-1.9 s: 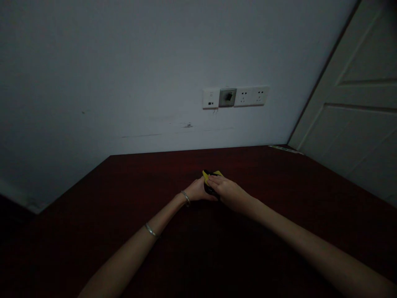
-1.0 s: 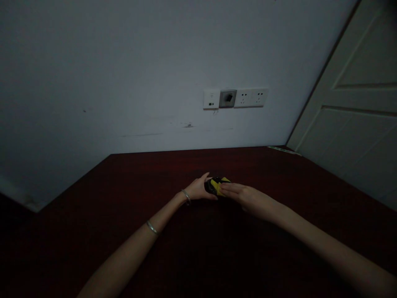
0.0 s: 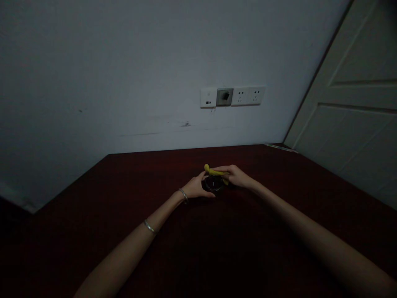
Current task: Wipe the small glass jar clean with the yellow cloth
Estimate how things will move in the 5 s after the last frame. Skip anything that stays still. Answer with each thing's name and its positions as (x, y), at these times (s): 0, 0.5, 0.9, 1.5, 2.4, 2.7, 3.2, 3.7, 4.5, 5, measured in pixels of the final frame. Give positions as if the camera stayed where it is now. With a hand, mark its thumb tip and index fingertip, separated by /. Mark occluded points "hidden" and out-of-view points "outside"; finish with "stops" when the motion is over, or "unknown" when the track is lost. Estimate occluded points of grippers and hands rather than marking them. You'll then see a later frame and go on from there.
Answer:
yellow cloth with dark backing: (216, 173) (220, 175) (225, 183) (232, 180) (200, 153) (212, 160) (220, 169) (221, 170) (210, 169) (204, 187)
left hand: (214, 198)/(213, 172) (215, 198)/(209, 170) (215, 198)/(211, 171) (214, 200)/(207, 165) (205, 155)/(203, 150) (210, 165)/(214, 163) (215, 174)/(221, 169) (221, 174)/(220, 175) (213, 175)/(208, 178) (206, 196)/(211, 186)
right hand: (222, 176)/(210, 171) (229, 187)/(217, 174) (241, 206)/(222, 185) (237, 181)/(229, 171) (232, 178)/(233, 161) (220, 195)/(224, 175) (216, 197)/(222, 182) stops

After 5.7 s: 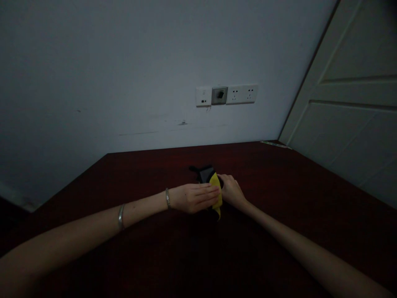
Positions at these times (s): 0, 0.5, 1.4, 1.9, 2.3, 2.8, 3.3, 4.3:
yellow cloth with dark backing: (214, 189) (214, 179) (187, 172) (183, 136) (185, 138) (205, 149) (222, 147) (228, 143)
left hand: (206, 205)/(221, 205) (209, 190)/(216, 191) (181, 176)/(190, 175) (183, 134)/(183, 135) (183, 134)/(183, 133) (205, 144)/(207, 142) (209, 166)/(204, 155) (211, 189)/(209, 165)
right hand: (215, 186)/(215, 178) (214, 187)/(215, 179) (209, 190)/(214, 176) (208, 191)/(213, 174) (220, 183)/(221, 166) (206, 158)/(207, 146) (220, 144)/(219, 145) (228, 141)/(227, 141)

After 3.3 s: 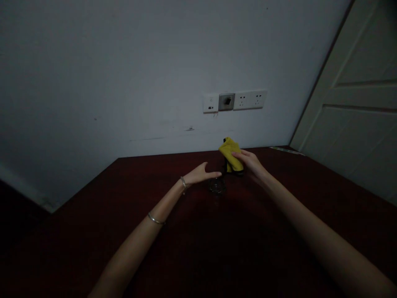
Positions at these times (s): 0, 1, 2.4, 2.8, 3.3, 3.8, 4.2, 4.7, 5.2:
small clear glass jar: (216, 185) (218, 183) (206, 155) (209, 158) (214, 165) (214, 164) (216, 165) (211, 162) (210, 160)
yellow cloth with dark backing: (232, 156) (238, 151) (250, 139) (248, 133) (225, 148) (222, 150) (227, 154) (222, 156) (223, 158)
left hand: (219, 175)/(213, 163) (221, 198)/(218, 172) (213, 161)/(205, 149) (216, 162)/(210, 154) (222, 170)/(212, 157) (222, 170)/(210, 156) (224, 174)/(211, 155) (218, 169)/(209, 155) (217, 168)/(207, 153)
right hand: (230, 153)/(228, 153) (238, 149)/(237, 149) (249, 142)/(243, 127) (250, 140)/(241, 124) (236, 156)/(220, 141) (236, 161)/(216, 143) (235, 163)/(216, 145) (237, 163)/(214, 149) (241, 165)/(214, 152)

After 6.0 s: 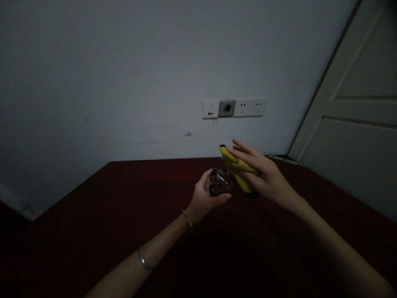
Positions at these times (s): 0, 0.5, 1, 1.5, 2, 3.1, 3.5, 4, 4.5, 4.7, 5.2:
small clear glass jar: (220, 183) (218, 180) (217, 182) (218, 178) (215, 175) (209, 171) (216, 177) (210, 175) (215, 177) (212, 176) (217, 179)
yellow cloth with dark backing: (239, 169) (231, 166) (226, 176) (229, 159) (229, 172) (226, 178) (227, 169) (227, 179) (227, 173) (227, 178) (227, 171)
left hand: (230, 197)/(215, 170) (229, 192)/(215, 169) (228, 191)/(216, 169) (227, 193)/(214, 166) (225, 189)/(212, 164) (219, 183)/(207, 163) (226, 191)/(211, 166) (220, 184)/(208, 166) (225, 188)/(211, 166) (222, 186)/(210, 167) (226, 192)/(211, 168)
right hand: (241, 168)/(229, 149) (238, 175)/(224, 156) (246, 183)/(220, 169) (256, 178)/(225, 161) (249, 184)/(222, 165) (249, 186)/(218, 172) (249, 181)/(221, 163) (248, 186)/(217, 172) (248, 183)/(219, 166) (249, 186)/(217, 172) (250, 182)/(220, 164)

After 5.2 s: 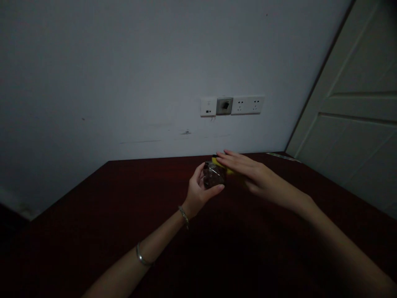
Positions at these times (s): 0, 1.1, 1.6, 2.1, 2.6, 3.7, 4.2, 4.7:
small clear glass jar: (214, 175) (214, 176) (210, 173) (215, 179) (210, 173) (207, 169) stops
yellow cloth with dark backing: (223, 166) (221, 172) (221, 176) (224, 173) (224, 179) (230, 168) (228, 178) (227, 176)
left hand: (223, 186)/(209, 164) (224, 187)/(211, 165) (219, 182)/(209, 163) (226, 189)/(213, 166) (222, 183)/(210, 163) (213, 173)/(209, 163) (209, 168)/(207, 162) (211, 169)/(210, 163)
right hand: (246, 176)/(217, 159) (247, 183)/(213, 164) (253, 187)/(212, 171) (249, 183)/(217, 164) (251, 187)/(215, 174) (244, 178)/(219, 158) (240, 183)/(212, 166) (238, 182)/(213, 163)

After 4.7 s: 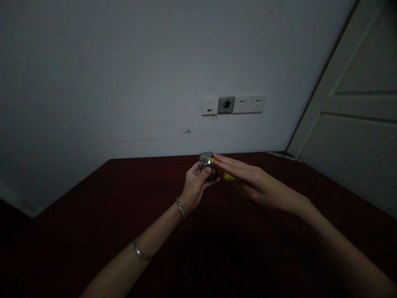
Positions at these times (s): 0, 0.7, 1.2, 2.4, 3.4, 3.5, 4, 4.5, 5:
yellow cloth with dark backing: (228, 175) (226, 175) (223, 169) (221, 172) (223, 168) (221, 168) (233, 173) (231, 175) (234, 176)
left hand: (212, 168)/(211, 162) (210, 168)/(211, 162) (221, 179)/(209, 160) (221, 180)/(208, 162) (223, 182)/(210, 163) (222, 181)/(210, 163) (219, 177)/(210, 161) (212, 170)/(210, 161) (213, 168)/(211, 161)
right hand: (238, 181)/(214, 162) (236, 180)/(212, 163) (243, 178)/(214, 162) (246, 183)/(211, 177) (244, 179)/(213, 167) (244, 180)/(212, 169) (242, 175)/(218, 159) (241, 177)/(216, 165) (242, 175)/(219, 164)

